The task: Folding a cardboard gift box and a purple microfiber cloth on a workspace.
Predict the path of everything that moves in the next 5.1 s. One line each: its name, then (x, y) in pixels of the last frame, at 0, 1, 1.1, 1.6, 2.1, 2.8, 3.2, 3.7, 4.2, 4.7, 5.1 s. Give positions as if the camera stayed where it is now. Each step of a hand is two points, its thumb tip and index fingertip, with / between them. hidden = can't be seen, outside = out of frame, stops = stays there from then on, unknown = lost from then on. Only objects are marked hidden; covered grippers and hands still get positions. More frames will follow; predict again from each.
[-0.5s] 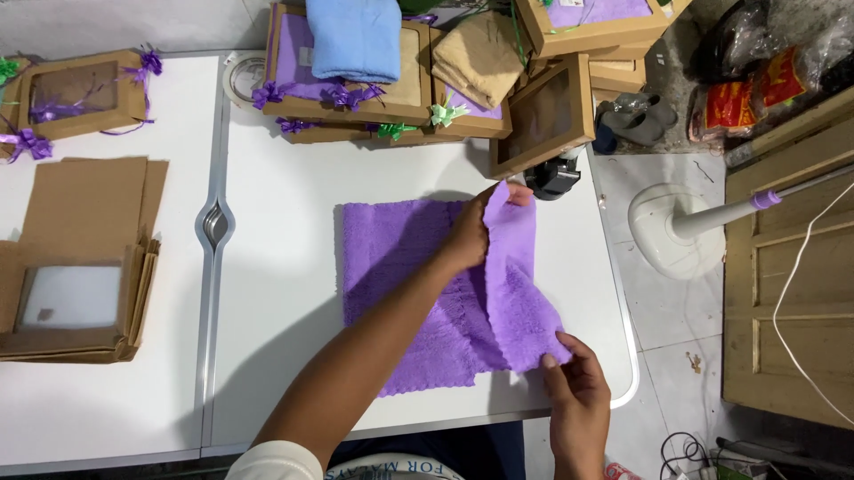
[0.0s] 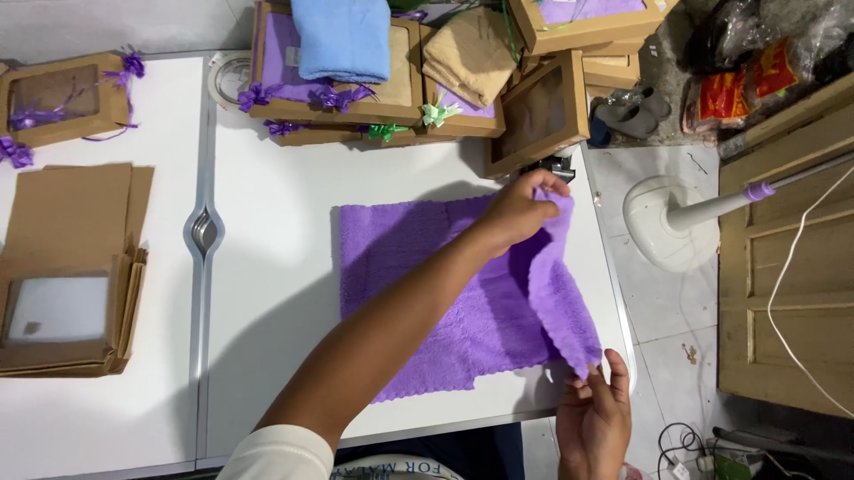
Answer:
purple microfiber cloth: (464, 304) (446, 302) (419, 300) (390, 306) (404, 315) (429, 312) (414, 313) (381, 305) (378, 308) stops
left hand: (557, 208)/(567, 196) (404, 304)/(378, 247) (381, 305)/(357, 247) (371, 285)/(364, 246) (469, 245)/(478, 241) (503, 220)/(536, 224) (493, 202)/(516, 194) (403, 196)/(422, 194) (400, 217)/(404, 203) (403, 214)/(403, 201) (409, 201)/(422, 202)
right hand: (588, 370)/(609, 355) (493, 328)/(532, 292) (480, 332)/(514, 295) (460, 353)/(486, 309) (524, 370)/(522, 359) (600, 374)/(584, 360) (545, 390)/(550, 375) (435, 393)/(434, 384) (403, 401)/(394, 389) (392, 407)/(393, 385) (386, 411)/(403, 380)

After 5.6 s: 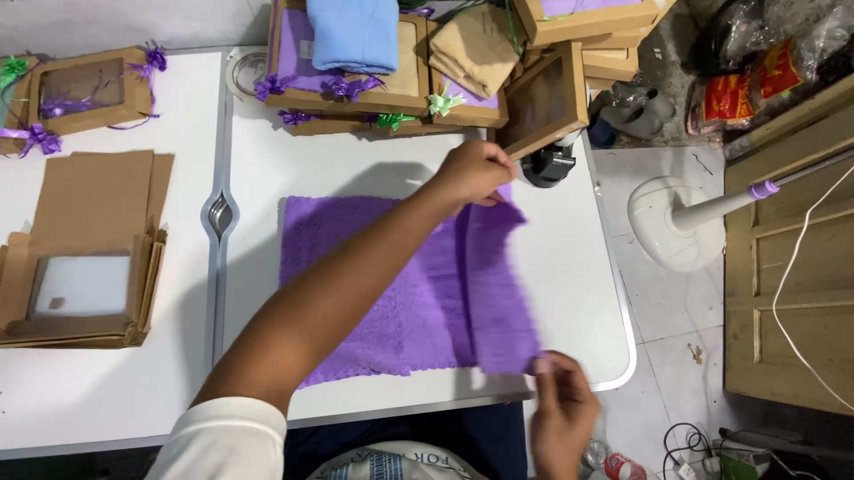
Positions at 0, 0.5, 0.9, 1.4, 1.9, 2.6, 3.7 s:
purple microfiber cloth: (414, 288) (436, 292) (419, 288) (417, 287) (392, 290) (383, 285) (382, 282)
left hand: (509, 173)/(515, 174) (526, 183)/(523, 173) (504, 178)/(494, 169) (507, 177)/(498, 169) (412, 198)/(414, 187) (401, 192)/(398, 180) (372, 378)/(370, 381)
right hand: (540, 362)/(537, 358) (576, 355)/(586, 349) (519, 336)/(584, 327) (550, 346)/(558, 331) (443, 364)/(434, 347) (409, 365)/(401, 347) (411, 358)/(408, 330)

